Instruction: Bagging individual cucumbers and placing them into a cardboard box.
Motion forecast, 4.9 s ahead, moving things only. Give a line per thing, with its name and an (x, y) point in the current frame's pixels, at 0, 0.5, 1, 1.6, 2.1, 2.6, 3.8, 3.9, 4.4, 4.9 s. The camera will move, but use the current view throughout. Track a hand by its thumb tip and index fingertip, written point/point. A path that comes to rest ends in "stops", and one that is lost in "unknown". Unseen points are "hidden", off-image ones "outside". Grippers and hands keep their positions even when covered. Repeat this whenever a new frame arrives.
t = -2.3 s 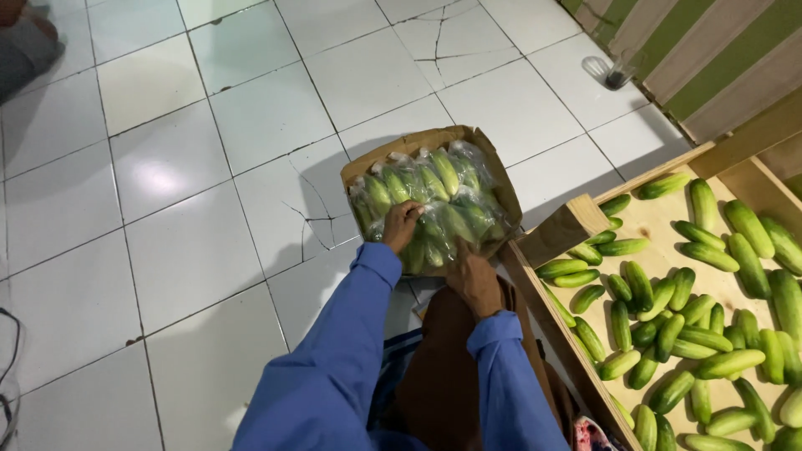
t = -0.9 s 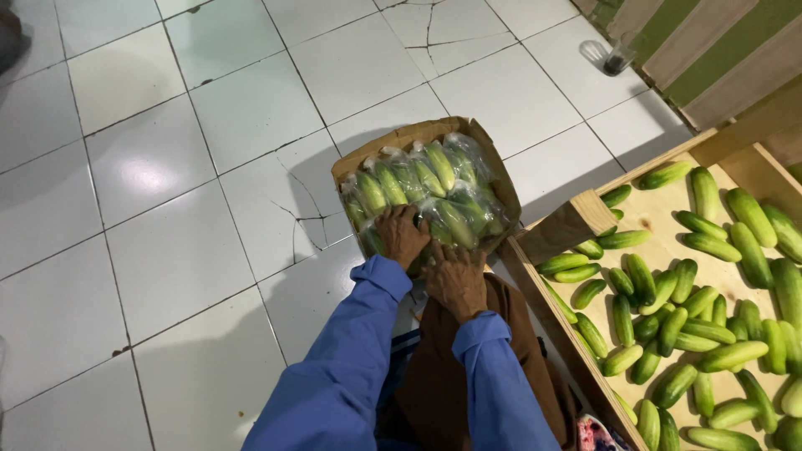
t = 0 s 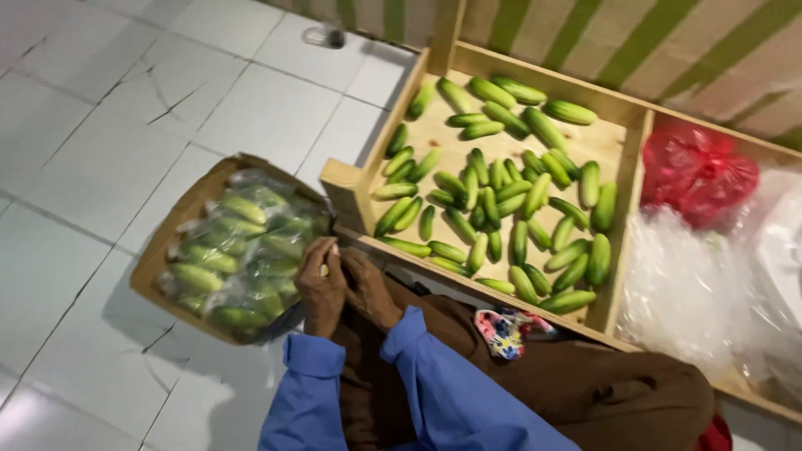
green cucumber: (599, 259) (599, 259) (599, 259) (599, 259) (598, 245) (577, 267) (482, 268) (487, 271) (510, 272) (530, 327)
colorful floral cloth: (504, 332) (504, 332) (504, 332) (504, 332) (504, 332) (504, 332) (512, 318) (512, 308) (519, 288) (525, 266)
left hand: (331, 248)/(335, 238) (486, 270)/(490, 266) (550, 286)/(562, 275) (547, 283)/(554, 274) (543, 290)/(551, 274) (562, 270)/(551, 269) (477, 254)/(480, 241) (479, 261)/(484, 252) (503, 271)/(509, 264) (542, 288)/(543, 280)
right hand: (335, 280)/(335, 255) (491, 298)/(488, 277) (573, 284)/(602, 264) (580, 273)/(600, 252) (577, 272)/(596, 244) (572, 284)/(584, 273) (535, 334)/(564, 312) (506, 338)/(517, 320) (522, 321)/(530, 295) (560, 275)/(562, 258)

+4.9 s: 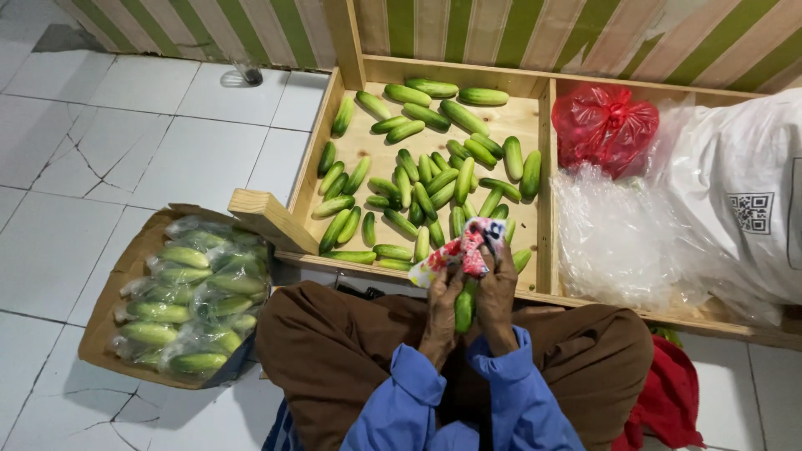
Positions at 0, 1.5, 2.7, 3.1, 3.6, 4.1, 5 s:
green cucumber: (465, 304) (486, 261) (516, 242) (516, 237) (498, 241) (428, 235) (489, 232)
colorful floral cloth: (465, 248) (472, 327) stops
small clear plastic bag: hidden hidden hidden (615, 217) (526, 186) (458, 218) (439, 227)
left hand: (467, 264)/(470, 257) (467, 252)/(501, 259) (525, 255)/(510, 243) (529, 248)/(519, 247) (497, 222)/(514, 219) (420, 216)/(435, 207) (427, 231)/(428, 224)
right hand: (484, 248)/(483, 232) (497, 297)/(484, 274) (594, 235)/(597, 235) (601, 232)/(600, 234) (561, 234)/(540, 216) (478, 255)/(482, 230) (462, 244)/(477, 229)

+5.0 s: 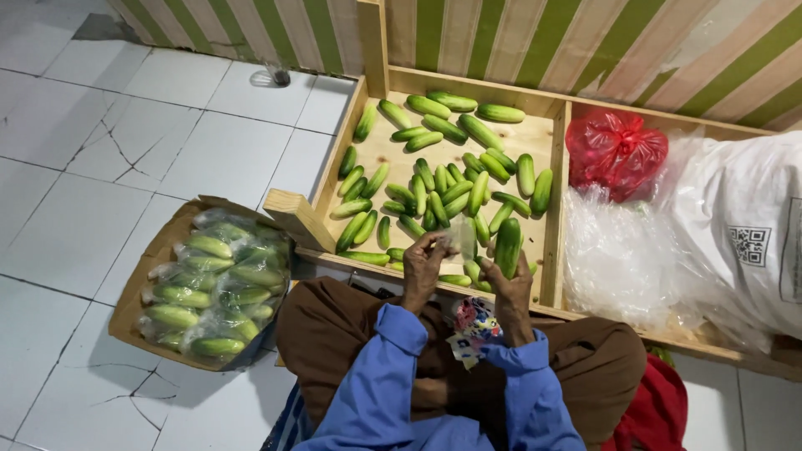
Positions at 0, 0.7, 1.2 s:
green cucumber: (508, 248) (503, 233) (489, 257)
small clear plastic bag: (459, 239) (448, 227) (439, 253)
left hand: (447, 241)/(448, 235) (462, 254)/(455, 248) (437, 273)/(442, 269)
right hand: (481, 257)/(495, 244) (480, 258)/(495, 247) (471, 272)/(486, 265)

